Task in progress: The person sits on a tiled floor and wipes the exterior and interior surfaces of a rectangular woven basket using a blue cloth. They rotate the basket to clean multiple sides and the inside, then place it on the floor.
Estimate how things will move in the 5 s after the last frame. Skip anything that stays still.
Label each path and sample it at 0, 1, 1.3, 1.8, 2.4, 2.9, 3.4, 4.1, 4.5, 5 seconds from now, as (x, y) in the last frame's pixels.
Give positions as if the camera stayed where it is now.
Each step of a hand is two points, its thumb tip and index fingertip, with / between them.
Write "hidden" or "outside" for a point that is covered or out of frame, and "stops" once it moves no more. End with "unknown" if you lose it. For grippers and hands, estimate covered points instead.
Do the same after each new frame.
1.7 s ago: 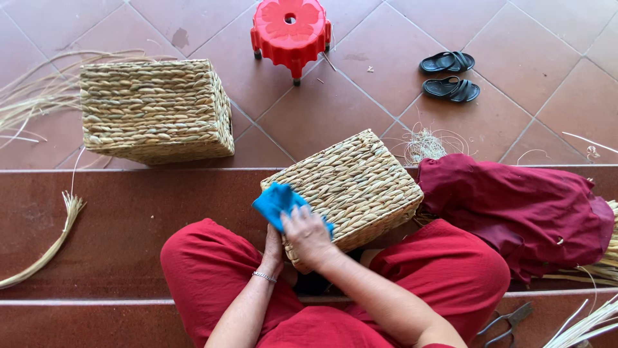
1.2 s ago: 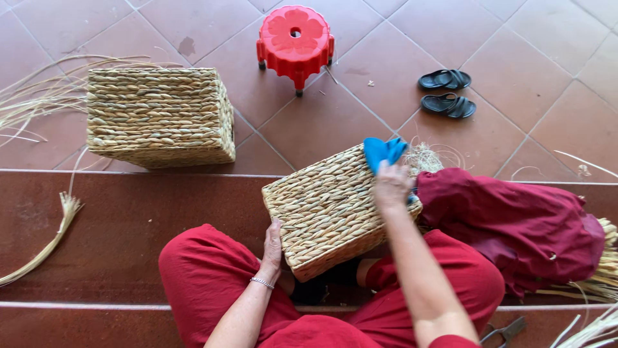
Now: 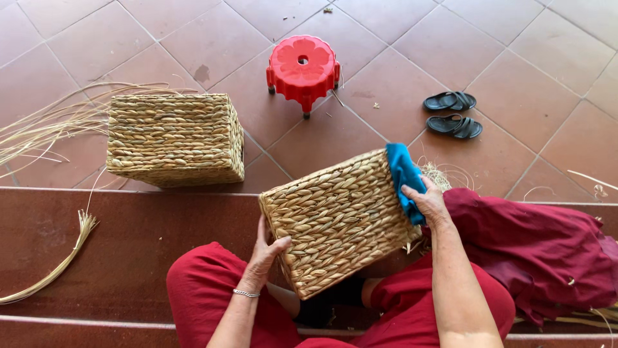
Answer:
rectangular woven basket: (340, 222) (334, 212) (317, 224) (303, 214) (302, 218) (316, 220) (324, 212) stops
blue cloth: (406, 179) (272, 235) (353, 169) (250, 238) (262, 234) (376, 173) (299, 192) (271, 221) (369, 164) (312, 185)
left hand: (290, 238)/(268, 207) (275, 260)/(250, 233) (276, 265)/(248, 227) (256, 240)/(233, 207) (254, 246)/(235, 213) (276, 253)/(247, 232) (297, 269)/(254, 234) (296, 272)/(262, 239) (299, 266)/(258, 232) (298, 266)/(258, 231)
right hand: (401, 183)/(408, 171) (304, 256)/(291, 239) (365, 194)/(363, 180) (258, 265)/(253, 252) (269, 259)/(266, 241) (368, 200)/(378, 179) (327, 214)/(312, 196) (307, 243)/(290, 225) (362, 197)/(369, 179) (341, 209)/(330, 196)

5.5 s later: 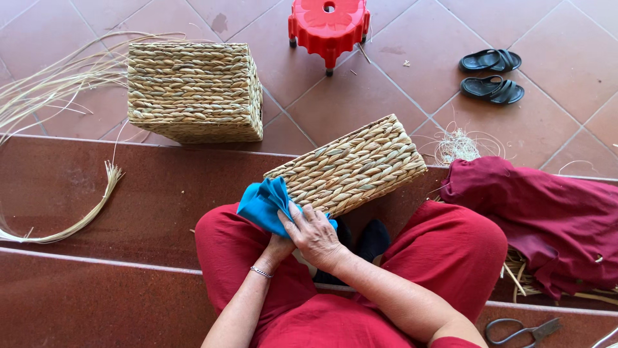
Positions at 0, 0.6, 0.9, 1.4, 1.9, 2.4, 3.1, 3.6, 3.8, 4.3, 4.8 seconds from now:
rectangular woven basket: (348, 170) (344, 172) (342, 171) (344, 171) (343, 174) (347, 169) (310, 200) (333, 164) (343, 167) (334, 152) (355, 140)
blue cloth: (267, 205) (378, 136) (279, 192) (329, 148) (407, 126) (441, 134) (395, 124) (389, 99) (341, 114) (343, 64) (317, 149)
left hand: (315, 228)/(292, 193) (310, 227)/(284, 193) (308, 227)/(287, 198) (310, 226)/(283, 195) (262, 200)/(265, 191) (289, 168)/(284, 153) (313, 125)/(308, 142) (279, 166)/(285, 160) (295, 163)/(299, 175) (290, 142)/(296, 153) (318, 139)/(311, 143)
right hand: (298, 229)/(282, 208) (372, 174)/(377, 154) (311, 213)/(299, 200) (347, 185)/(340, 165) (401, 153)/(412, 132) (432, 140)/(442, 131) (393, 141)/(393, 132) (385, 126)/(395, 100) (355, 163)/(345, 136) (343, 97)/(351, 67) (331, 187)/(323, 164)

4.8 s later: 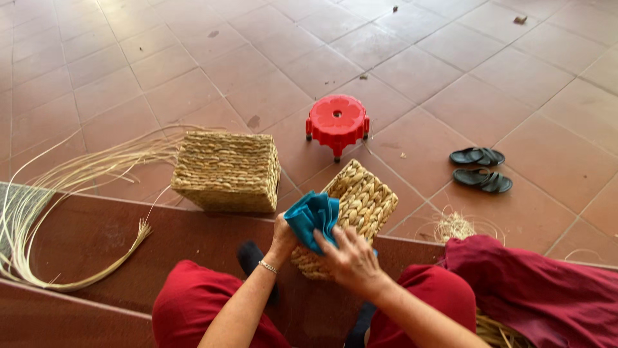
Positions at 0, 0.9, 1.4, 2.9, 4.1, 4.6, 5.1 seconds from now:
rectangular woven basket: (348, 215) (320, 227) (326, 210) (320, 218) stops
blue cloth: (313, 218) (318, 171) (274, 234) (313, 194) (330, 197) (306, 236) (333, 193)
left hand: (316, 211)/(310, 215) (281, 219)/(292, 223) (275, 225)/(288, 230) (273, 223)/(287, 227) stops
right hand: (324, 253)/(317, 231) (341, 182)/(337, 170) (306, 259)/(285, 240) (319, 230)/(331, 189) (353, 216)/(348, 195) (338, 257)/(317, 228) (351, 216)/(347, 189)

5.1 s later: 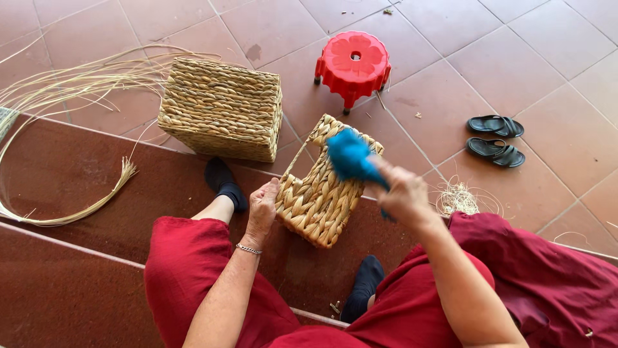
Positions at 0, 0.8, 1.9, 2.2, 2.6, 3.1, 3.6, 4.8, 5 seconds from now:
rectangular woven basket: (326, 181) (334, 171) (327, 183) (330, 183) (320, 182) (299, 193) (279, 213) stops
blue cloth: (351, 158) (297, 212) (331, 174) (323, 197) (370, 150) (358, 148) (276, 188) (274, 198) (224, 232)
left hand: (277, 177)/(290, 184) (262, 177)/(286, 185) (277, 184)/(282, 197) (277, 189)/(290, 197) (284, 174)/(284, 165) (247, 200)/(256, 204) (213, 237)/(226, 232) (210, 231)/(223, 227) (217, 230)/(226, 225)
right hand: (368, 185)/(369, 155) (319, 243)/(310, 211) (348, 209)/(344, 178) (350, 220)/(345, 191) (377, 165)/(386, 148) (370, 162)/(368, 151) (288, 210)/(292, 187) (281, 226)/(284, 214) (245, 259)/(243, 229)

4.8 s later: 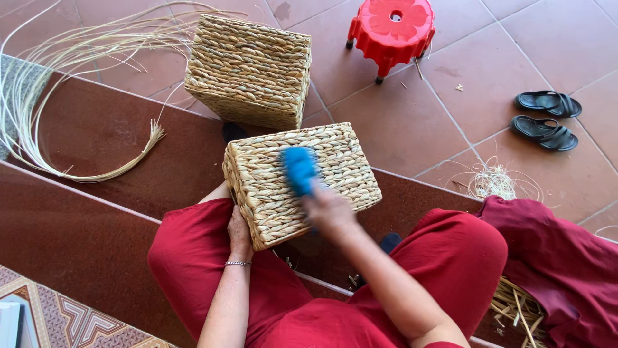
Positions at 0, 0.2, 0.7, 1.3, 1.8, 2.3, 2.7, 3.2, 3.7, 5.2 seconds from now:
rectangular woven basket: (301, 186) (303, 182) (301, 185) (297, 183) (305, 183) (301, 183) (303, 182) (311, 172) (309, 168) (347, 156)
blue cloth: (299, 170) (249, 202) (329, 173) (369, 165) (254, 163) (335, 166) (316, 186) (308, 179) (378, 173) (392, 184)
left hand: (235, 199)/(248, 196) (242, 198)/(250, 194) (235, 199)/(248, 194) (238, 196)/(251, 191) (237, 197)/(250, 193) (237, 196)/(250, 193) (241, 196)/(254, 192) (270, 202)/(261, 185) (269, 199)/(277, 183) (334, 215)/(327, 206)
right hand: (306, 199)/(309, 187) (269, 230)/(268, 200) (326, 201)/(336, 191) (364, 174)/(380, 170) (274, 175)/(273, 148) (331, 186)/(347, 178) (329, 203)/(336, 181) (322, 209)/(328, 180) (380, 178)/(390, 171) (387, 181)/(384, 180)

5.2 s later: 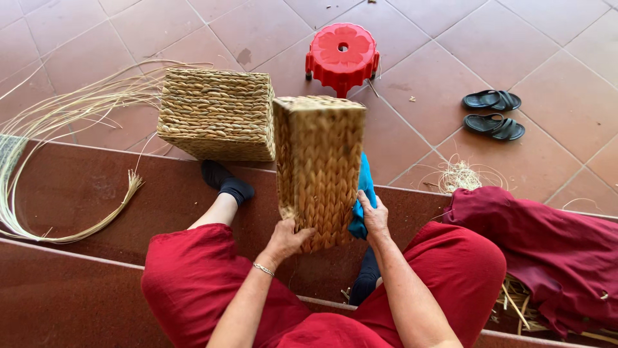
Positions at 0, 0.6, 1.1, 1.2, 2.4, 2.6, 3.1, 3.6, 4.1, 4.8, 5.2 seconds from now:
blue cloth: (364, 191) (369, 196) (366, 196) (366, 195) (324, 174) (303, 210) (297, 221) (348, 149) (303, 238) (306, 232) (334, 173)
left hand: (316, 230)/(308, 223) (307, 215)/(299, 199) (303, 206)/(299, 201) (302, 205)/(301, 202) (283, 192)/(285, 194) (279, 195)/(281, 201) (275, 194)/(280, 199) (279, 193)/(283, 200) (274, 194)/(278, 201) (272, 193)/(277, 198) (276, 195)/(284, 201)
right hand: (358, 189)/(356, 190) (363, 193)/(364, 190) (359, 194)/(361, 190) (359, 194)/(361, 190) (334, 205)/(332, 179) (341, 218)/(318, 202) (321, 241)/(309, 216) (347, 171)/(367, 135) (342, 245)/(312, 228) (340, 230)/(314, 220) (362, 195)/(344, 167)

